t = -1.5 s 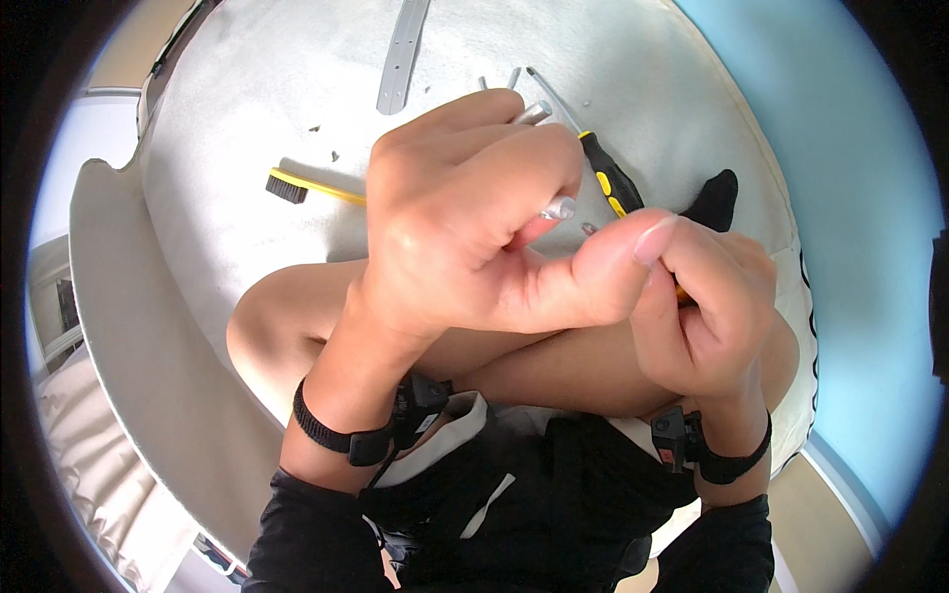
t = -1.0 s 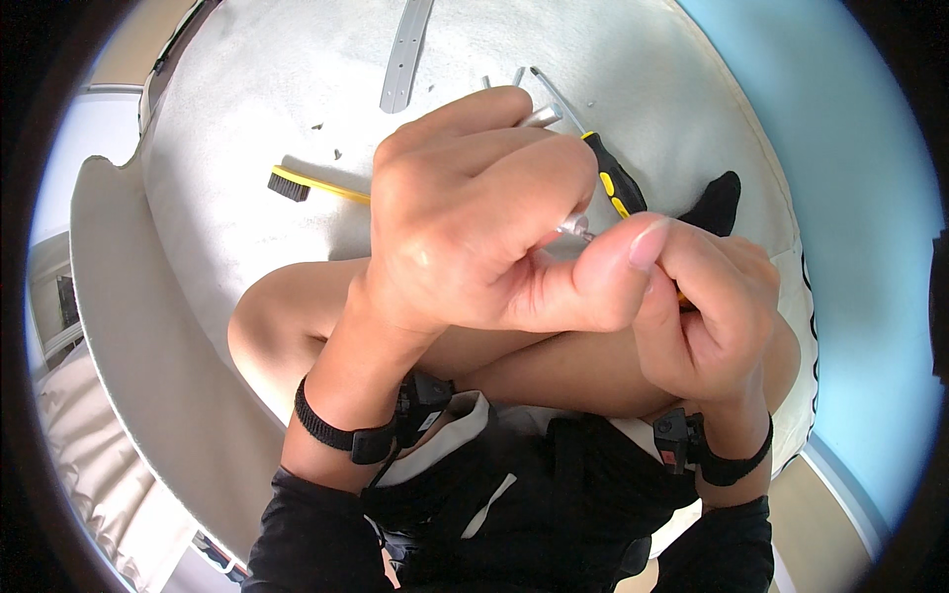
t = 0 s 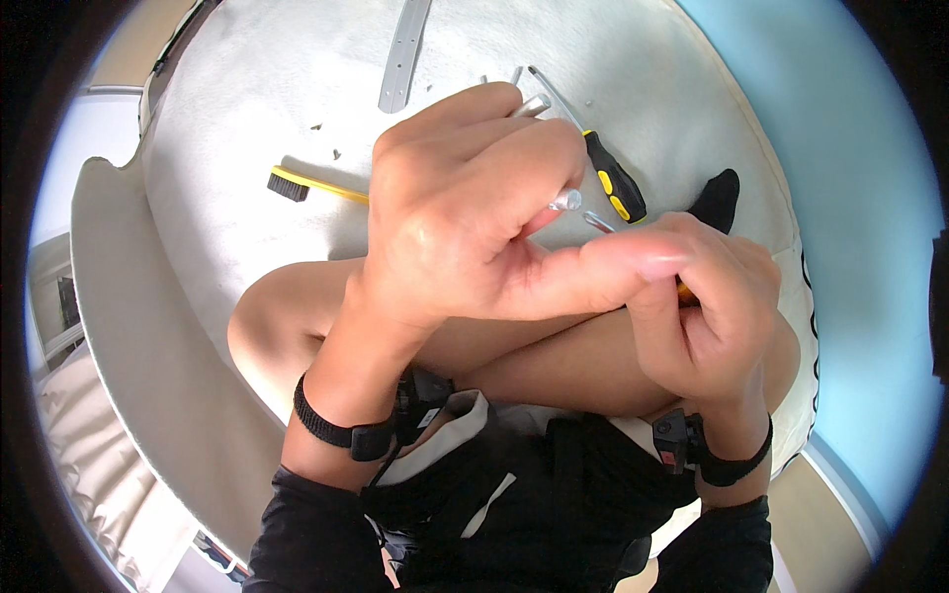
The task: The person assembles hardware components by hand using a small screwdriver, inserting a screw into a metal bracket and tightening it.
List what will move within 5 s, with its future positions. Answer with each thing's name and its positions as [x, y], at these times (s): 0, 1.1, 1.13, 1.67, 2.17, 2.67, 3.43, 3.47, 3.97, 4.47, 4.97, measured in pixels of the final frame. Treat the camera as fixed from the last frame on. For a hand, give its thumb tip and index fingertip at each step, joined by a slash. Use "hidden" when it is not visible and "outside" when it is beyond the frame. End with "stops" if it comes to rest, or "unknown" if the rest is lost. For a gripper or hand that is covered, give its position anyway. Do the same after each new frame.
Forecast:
small yellow screwdriver: [684, 291] [675, 262] [676, 262] [673, 257] [693, 230] [737, 183] [771, 177] [774, 177] [733, 150] [820, 159] [801, 298]
silver metal hook: [564, 200] [572, 169] [572, 169] [561, 141] [548, 113] [514, 47] [551, 45] [552, 47] [559, 62] [581, 77] [622, 190]
left hand: [638, 236]/[521, 199] [588, 156]/[533, 190] [587, 158]/[533, 191] [589, 155]/[531, 190] [595, 117]/[538, 155] [554, 63]/[567, 47] [556, 75]/[556, 38] [556, 78]/[556, 41] [568, 98]/[569, 47] [578, 100]/[586, 78] [644, 225]/[634, 184]
right hand: [641, 251]/[633, 253] [622, 216]/[659, 246] [621, 216]/[658, 246] [620, 213]/[655, 245] [648, 177]/[661, 208] [771, 132]/[737, 76] [792, 151]/[758, 74] [789, 155]/[753, 75] [767, 169]/[735, 80] [803, 173]/[771, 94] [874, 310]/[771, 274]

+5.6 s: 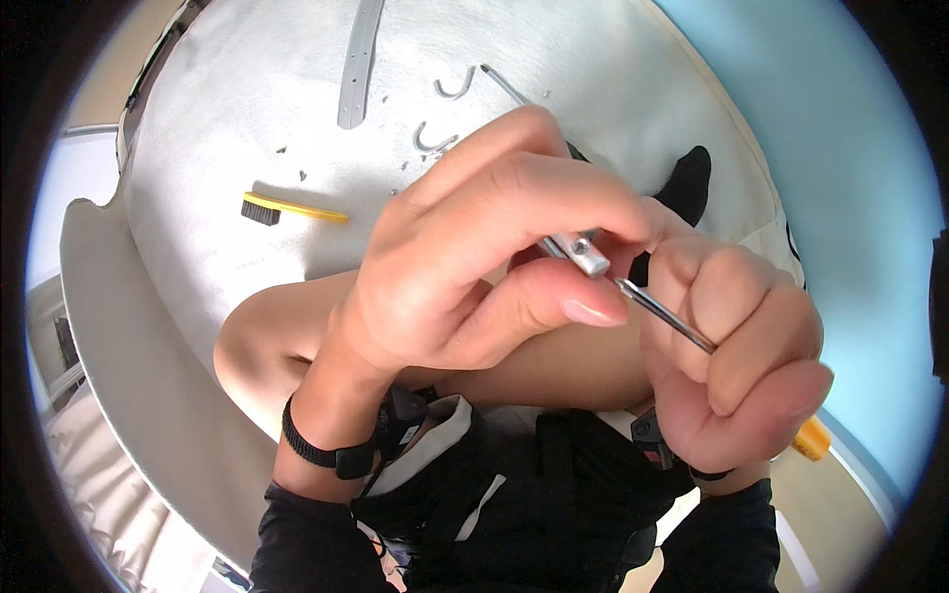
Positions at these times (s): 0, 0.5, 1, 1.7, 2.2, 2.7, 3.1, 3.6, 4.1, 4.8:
small yellow screwdriver: [709, 347] [693, 361] [679, 353] [681, 359] [679, 364] [675, 354] [669, 344] [675, 334] [670, 341] [668, 361]
silver metal hook: [575, 249] [586, 277] [582, 294] [576, 298] [575, 308] [576, 289] [568, 274] [562, 283] [557, 277] [553, 308]
left hand: [628, 318]/[627, 219] [614, 285]/[628, 230] [604, 355]/[591, 251] [603, 372]/[592, 267] [596, 384]/[587, 276] [612, 362]/[601, 252] [608, 337]/[589, 230] [609, 358]/[587, 243] [608, 335]/[583, 246] [617, 350]/[607, 285]
right hand: [822, 395]/[717, 386] [779, 448]/[695, 401] [749, 399]/[687, 392] [758, 423]/[685, 403] [773, 413]/[694, 398] [750, 386]/[681, 383] [760, 368]/[680, 374] [787, 338]/[688, 363] [779, 362]/[679, 368] [781, 370]/[677, 369]

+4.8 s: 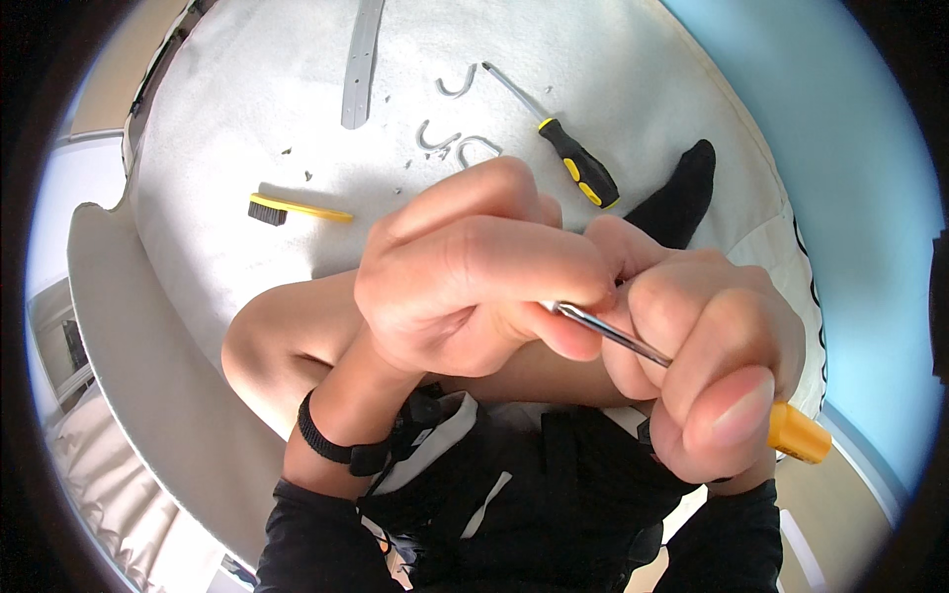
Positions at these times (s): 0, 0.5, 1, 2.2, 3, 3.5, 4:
small yellow screwdriver: [667, 362] [669, 370] [667, 357] [654, 345] [645, 322] [643, 312] [686, 320]
silver metal hook: [550, 305] [558, 307] [546, 293] [547, 280] [552, 258] [544, 266] [576, 307]
left hand: [616, 349]/[605, 282] [622, 342]/[607, 286] [601, 353]/[595, 256] [605, 317]/[582, 240] [605, 297]/[589, 229] [591, 305]/[571, 230] [623, 338]/[620, 262]
right hand: [785, 374]/[679, 369] [799, 404]/[678, 385] [780, 417]/[676, 396] [742, 366]/[673, 366] [716, 344]/[672, 359] [726, 312]/[673, 353] [769, 256]/[713, 343]

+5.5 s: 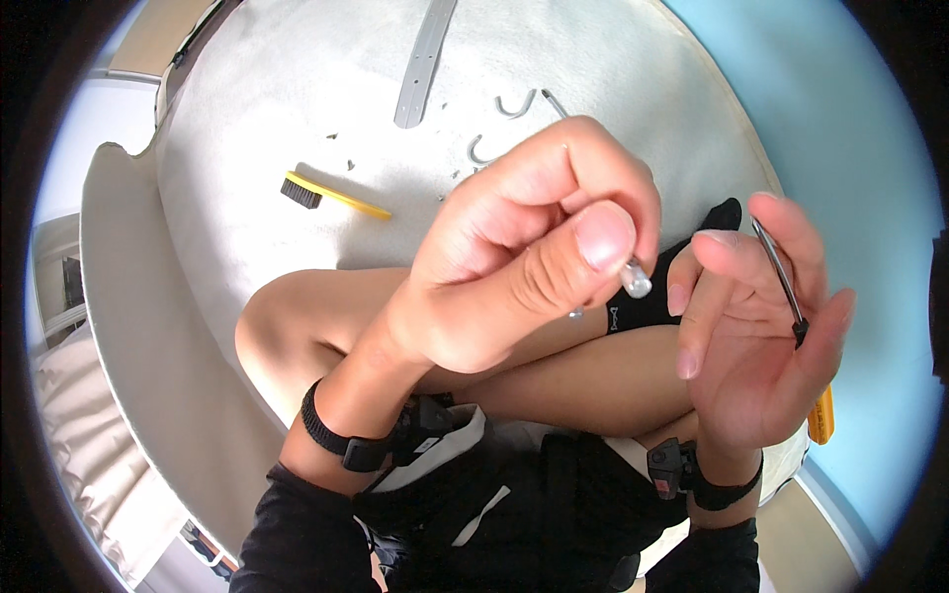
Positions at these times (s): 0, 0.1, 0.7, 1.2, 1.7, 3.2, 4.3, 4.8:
small yellow screwdriver: [799, 328] [800, 331] [782, 342] [782, 384] [745, 343] [810, 305] [659, 324] [622, 388]
silver metal hook: [632, 274] [637, 290] [623, 285] [639, 286] [588, 250] [616, 226] [578, 189] [571, 291]
left hand: [632, 237]/[620, 245] [639, 250]/[626, 254] [629, 251]/[613, 246] [647, 282]/[630, 253] [668, 332]/[650, 278] [664, 232]/[659, 241] [548, 136]/[580, 198] [558, 197]/[561, 286]
right hand: [854, 302]/[755, 180] [855, 311]/[753, 181] [859, 331]/[743, 184] [785, 353]/[735, 309] [699, 314]/[671, 315] [868, 279]/[765, 251] [754, 391]/[662, 374] [641, 503]/[602, 415]

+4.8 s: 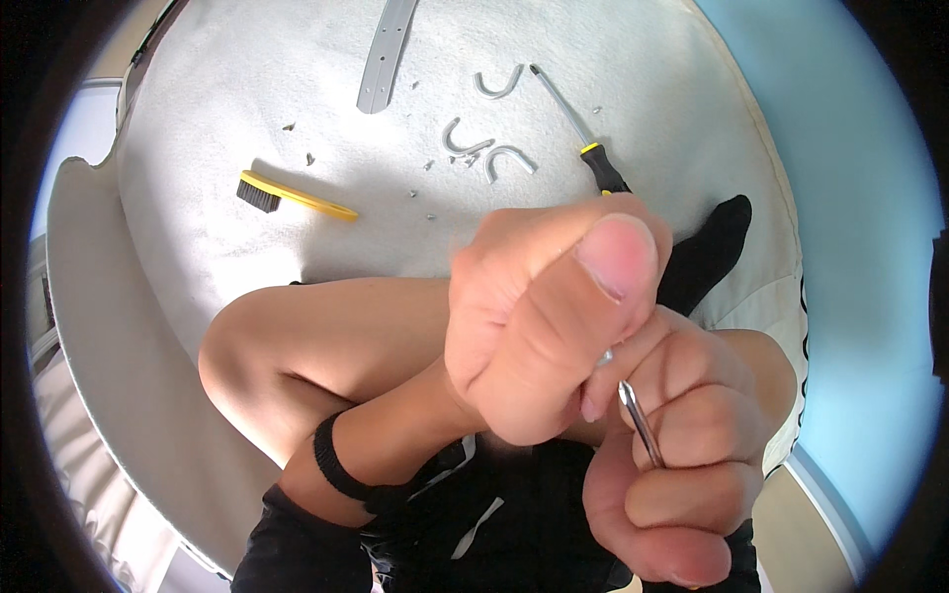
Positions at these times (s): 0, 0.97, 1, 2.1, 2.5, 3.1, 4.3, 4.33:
small yellow screwdriver: [657, 461] [641, 450] [639, 449] [650, 449] [641, 442] [622, 440] [609, 426] [609, 426]
silver metal hook: [605, 357] [612, 360] [611, 360] [602, 372] [597, 362] [592, 357] [592, 329] [593, 329]
left hand: [597, 231]/[583, 337] [598, 269]/[584, 326] [600, 269]/[586, 324] [582, 285]/[567, 324] [580, 276]/[567, 314] [580, 266]/[561, 305] [556, 257]/[554, 297] [557, 259]/[553, 297]
right hand: [681, 592]/[630, 484] [635, 577]/[626, 470] [635, 575]/[627, 472] [665, 527]/[640, 467] [659, 528]/[631, 463] [593, 536]/[616, 459] [547, 473]/[608, 456] [544, 468]/[609, 454]

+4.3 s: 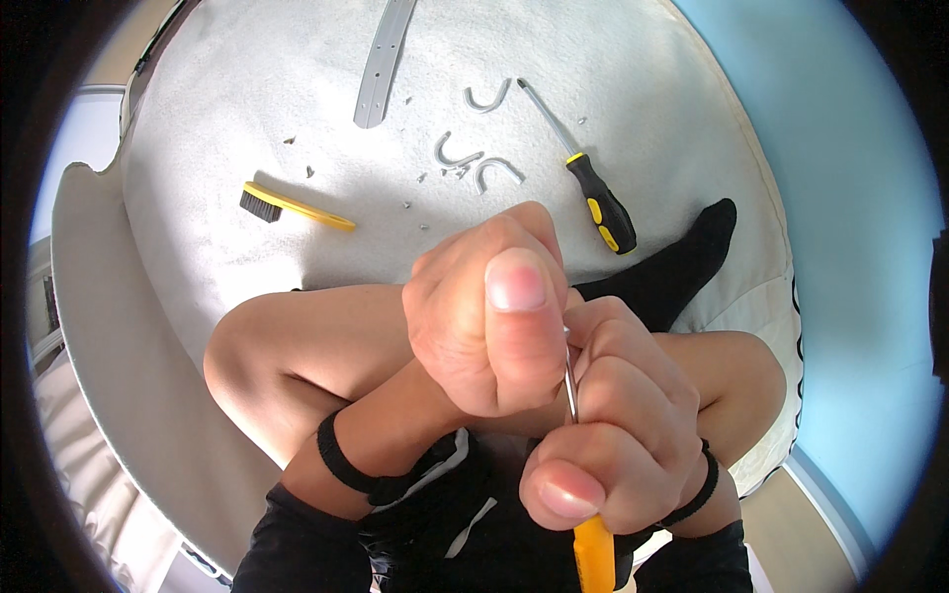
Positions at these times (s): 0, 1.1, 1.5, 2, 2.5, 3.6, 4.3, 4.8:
small yellow screwdriver: [575, 420] [620, 397] [623, 405] [707, 335] [705, 324] [675, 453] [586, 428] [567, 425]
silver metal hook: [565, 331] [550, 306] [560, 307] [594, 290] [595, 289] [510, 262] [526, 254] [511, 259]
left hand: [529, 266]/[531, 301] [502, 195]/[519, 301] [506, 196]/[537, 298] [654, 374]/[630, 284] [698, 353]/[635, 298] [445, 104]/[510, 224] [339, 140]/[476, 214] [369, 63]/[509, 220]
right hand: [510, 454]/[579, 447] [573, 471]/[583, 428] [593, 490]/[593, 439] [760, 233]/[729, 347] [754, 235]/[721, 339] [640, 373]/[624, 414] [608, 547]/[578, 454] [577, 548]/[560, 450]

